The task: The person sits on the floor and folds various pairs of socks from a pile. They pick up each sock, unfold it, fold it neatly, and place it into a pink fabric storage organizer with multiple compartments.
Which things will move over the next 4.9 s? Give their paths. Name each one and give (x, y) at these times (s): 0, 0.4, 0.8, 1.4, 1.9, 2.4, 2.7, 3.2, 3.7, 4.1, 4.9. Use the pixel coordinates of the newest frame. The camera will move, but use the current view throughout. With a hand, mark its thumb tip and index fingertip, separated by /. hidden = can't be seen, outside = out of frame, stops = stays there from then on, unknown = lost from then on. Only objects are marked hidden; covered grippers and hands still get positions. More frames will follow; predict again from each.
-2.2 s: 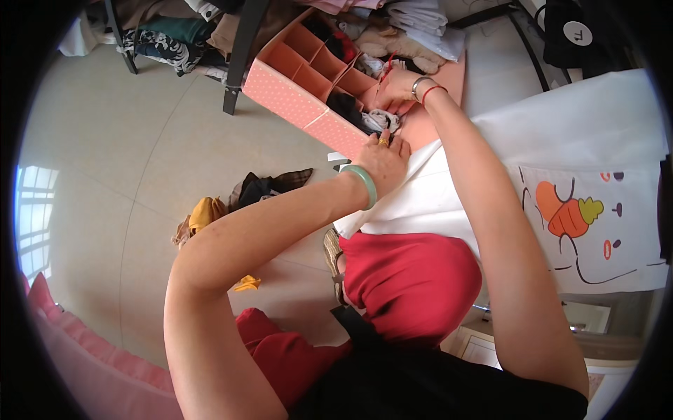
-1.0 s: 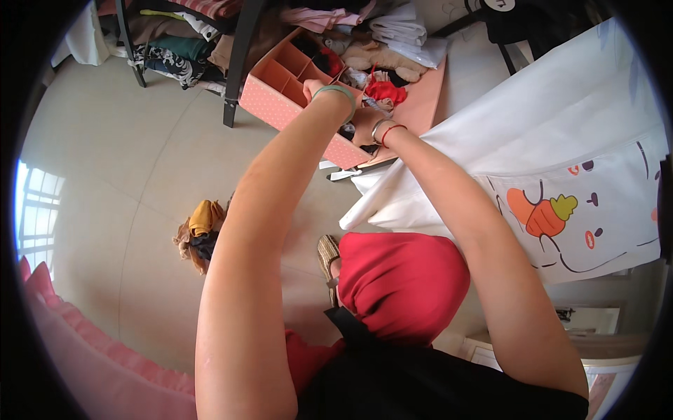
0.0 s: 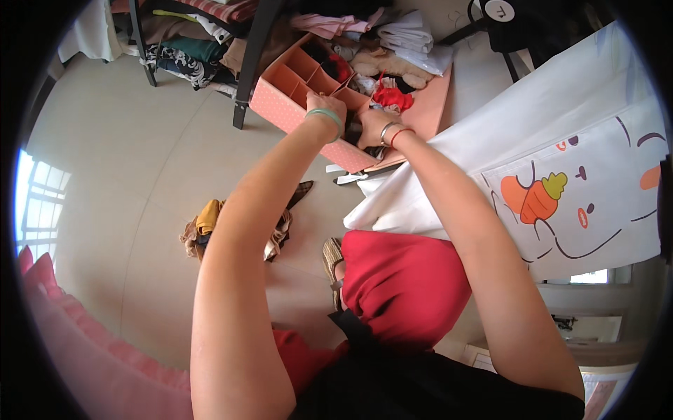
grey and black striped socks with pink cuffs: hidden hidden hidden hidden (264, 182) (255, 175) (252, 171) (244, 177) stops
folded black garment: hidden (332, 99) (273, 168) (263, 188) (218, 180) (228, 189) (228, 189) (229, 191) (232, 193) (241, 168) (234, 190)
navy pinstriped socks: hidden (362, 115) (300, 185) (285, 217) (315, 240) stops
whitish grey socks: (365, 133) (368, 134) (333, 170) (297, 209) (295, 195) stops
left hand: (335, 128)/(329, 113) (328, 114)/(331, 87) (268, 185)/(283, 145) (270, 223)/(271, 202) (258, 191)/(265, 158) (206, 205)/(206, 200) (214, 238)/(218, 226) (210, 194)/(210, 181) (220, 194)/(217, 176) (239, 180)/(232, 168) (222, 172)/(224, 162)
right hand: (362, 147)/(364, 131) (364, 121)/(362, 105) (298, 187)/(291, 167) (283, 159)/(286, 152) (292, 146)/(291, 146) (274, 162)/(275, 163) (262, 171)/(258, 161) (277, 156)/(279, 160) (255, 166)/(254, 161) (249, 176)/(247, 162) (255, 169)/(233, 161)

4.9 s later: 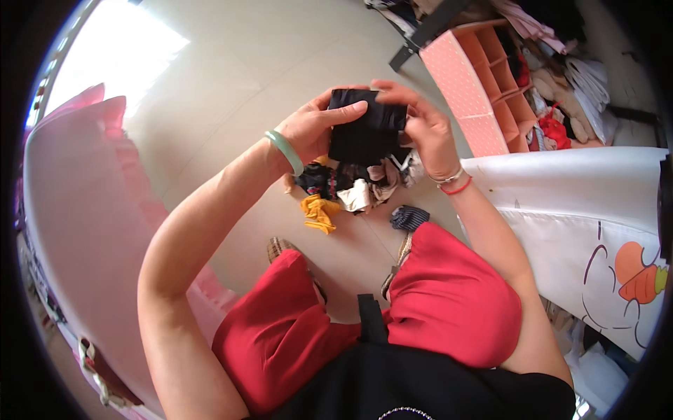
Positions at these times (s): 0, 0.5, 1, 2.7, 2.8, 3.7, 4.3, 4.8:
grey and black striped socks with pink cuffs: (382, 121) (382, 121) (382, 121) (382, 121) (382, 121) (382, 121) (359, 119) (301, 146)
folded black garment: (366, 128) (127, 201) (69, 347) (74, 334) stops
left hand: (365, 103)/(370, 94) (112, 207)/(100, 161) (60, 341)/(49, 318) (334, 153)/(341, 151) (331, 153)/(338, 151) (336, 177)/(345, 171) (336, 167)/(343, 161) (314, 111)/(335, 117)
right hand: (402, 121)/(384, 98) (119, 190)/(120, 161) unknown

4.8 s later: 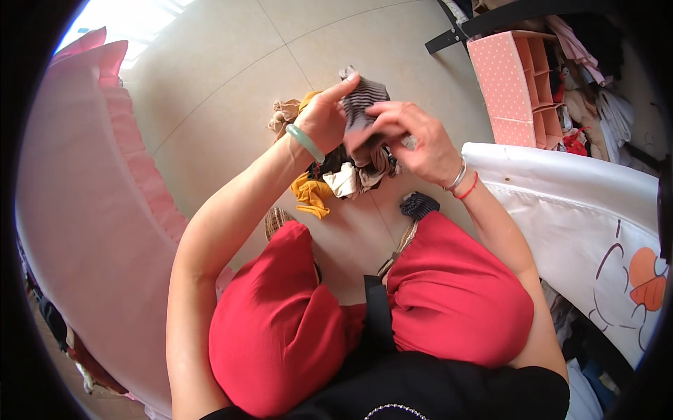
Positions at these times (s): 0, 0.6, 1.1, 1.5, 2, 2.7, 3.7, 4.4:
grey and black striped socks with pink cuffs: (364, 113) (404, 101) (416, 130) (428, 120) (444, 87) (468, 111) (476, 129) (453, 95)
left hand: (351, 76)/(371, 87) (382, 79)/(392, 91) (371, 95)/(394, 110) (366, 101)/(389, 113) (422, 54)/(418, 53) (439, 89)/(437, 92) (447, 89)/(445, 83) (413, 29)/(423, 39)
right hand: (394, 137)/(378, 119) (414, 87)/(413, 88) (429, 101)/(417, 91) (442, 102)/(435, 92) (450, 102)/(451, 84) (477, 77)/(471, 78) (474, 92)/(467, 89) (452, 109)/(456, 106)

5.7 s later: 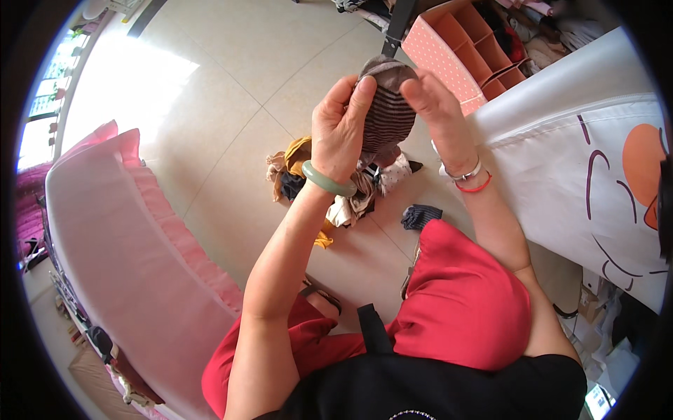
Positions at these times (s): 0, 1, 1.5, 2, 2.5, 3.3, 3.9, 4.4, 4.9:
grey and black striped socks with pink cuffs: (385, 108) (386, 109) (385, 121) (381, 120) (377, 131) (364, 119) (375, 128) (368, 119) (384, 119)
left hand: (366, 81)/(379, 80) (352, 95)/(361, 82) (373, 88)/(373, 87) (372, 90)/(372, 84) (357, 92)/(359, 80) (363, 86)/(365, 87) (364, 90)/(381, 101) (357, 91)/(362, 83) (372, 101)/(375, 97)
right hand: (403, 78)/(399, 83) (401, 80)/(399, 80) (407, 81)/(392, 81) (395, 85)/(387, 72) (403, 94)/(389, 89) (393, 93)/(387, 69) (397, 97)/(385, 85) (398, 93)/(387, 72) (394, 90)/(391, 74)

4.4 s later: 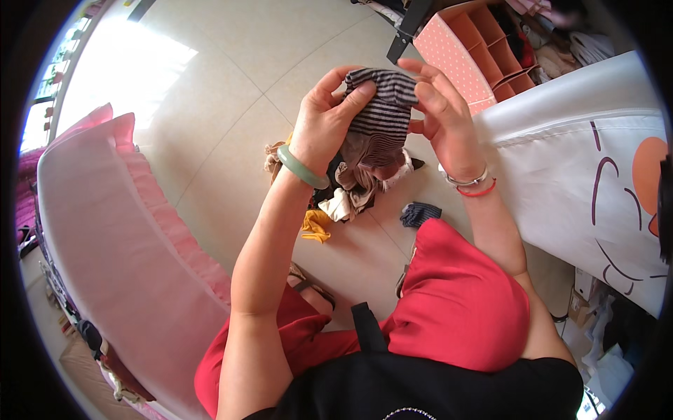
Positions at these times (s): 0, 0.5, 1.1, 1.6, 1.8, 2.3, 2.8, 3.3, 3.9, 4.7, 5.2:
grey and black striped socks with pink cuffs: (380, 113) (396, 114) (387, 123) (390, 120) (387, 122) (393, 128) (390, 128) (392, 120) (391, 112) (392, 94) (391, 77)
left hand: (371, 84)/(375, 75) (386, 95)/(387, 91) (375, 88)/(382, 85) (377, 89)/(378, 85) (374, 91)/(373, 82) (380, 100)/(373, 79) (379, 97)/(372, 78) (392, 107)/(383, 93) (379, 105)/(383, 82) (387, 113)/(376, 65) (380, 89)/(379, 61)
right hand: (414, 89)/(402, 67) (409, 86)/(406, 69) (404, 104)/(397, 83) (406, 93)/(401, 76) (407, 96)/(402, 72) (412, 102)/(405, 79) (415, 98)/(405, 76) (407, 91)/(402, 76) (408, 104)/(404, 82) (414, 96)/(406, 77) (425, 99)/(422, 54)

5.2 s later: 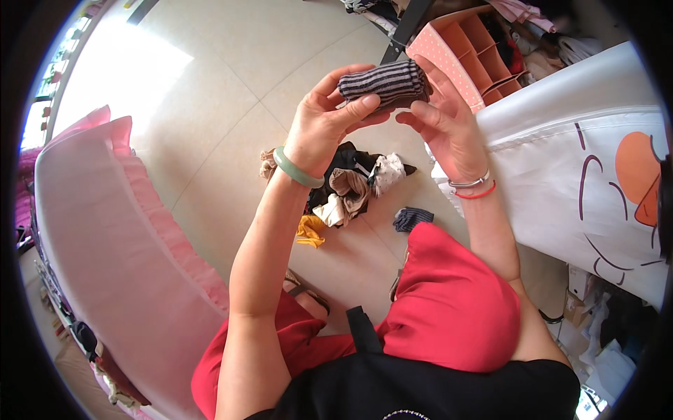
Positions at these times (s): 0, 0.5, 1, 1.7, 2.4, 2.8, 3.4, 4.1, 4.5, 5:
grey and black striped socks with pink cuffs: (384, 85) (384, 69) (450, 75) (555, 92) (482, 31) (467, 30) (472, 29) (467, 29) (468, 29) (464, 25)
left hand: (373, 97)/(372, 70) (372, 86)/(365, 50) (432, 83)/(436, 55) (536, 129)/(536, 111) (499, 88)/(506, 75) (489, 63)/(477, 44) (470, 29)/(468, 31) (468, 27)/(472, 30) stops
right hand: (416, 105)/(414, 63) (386, 71)/(400, 47) (442, 89)/(464, 41) (561, 92)/(566, 84) (482, 31)/(490, 14) (471, 37)/(472, 18) (474, 35)/(481, 22) (472, 39)/(476, 30) (470, 38)/(478, 24) (469, 30)/(477, 20)

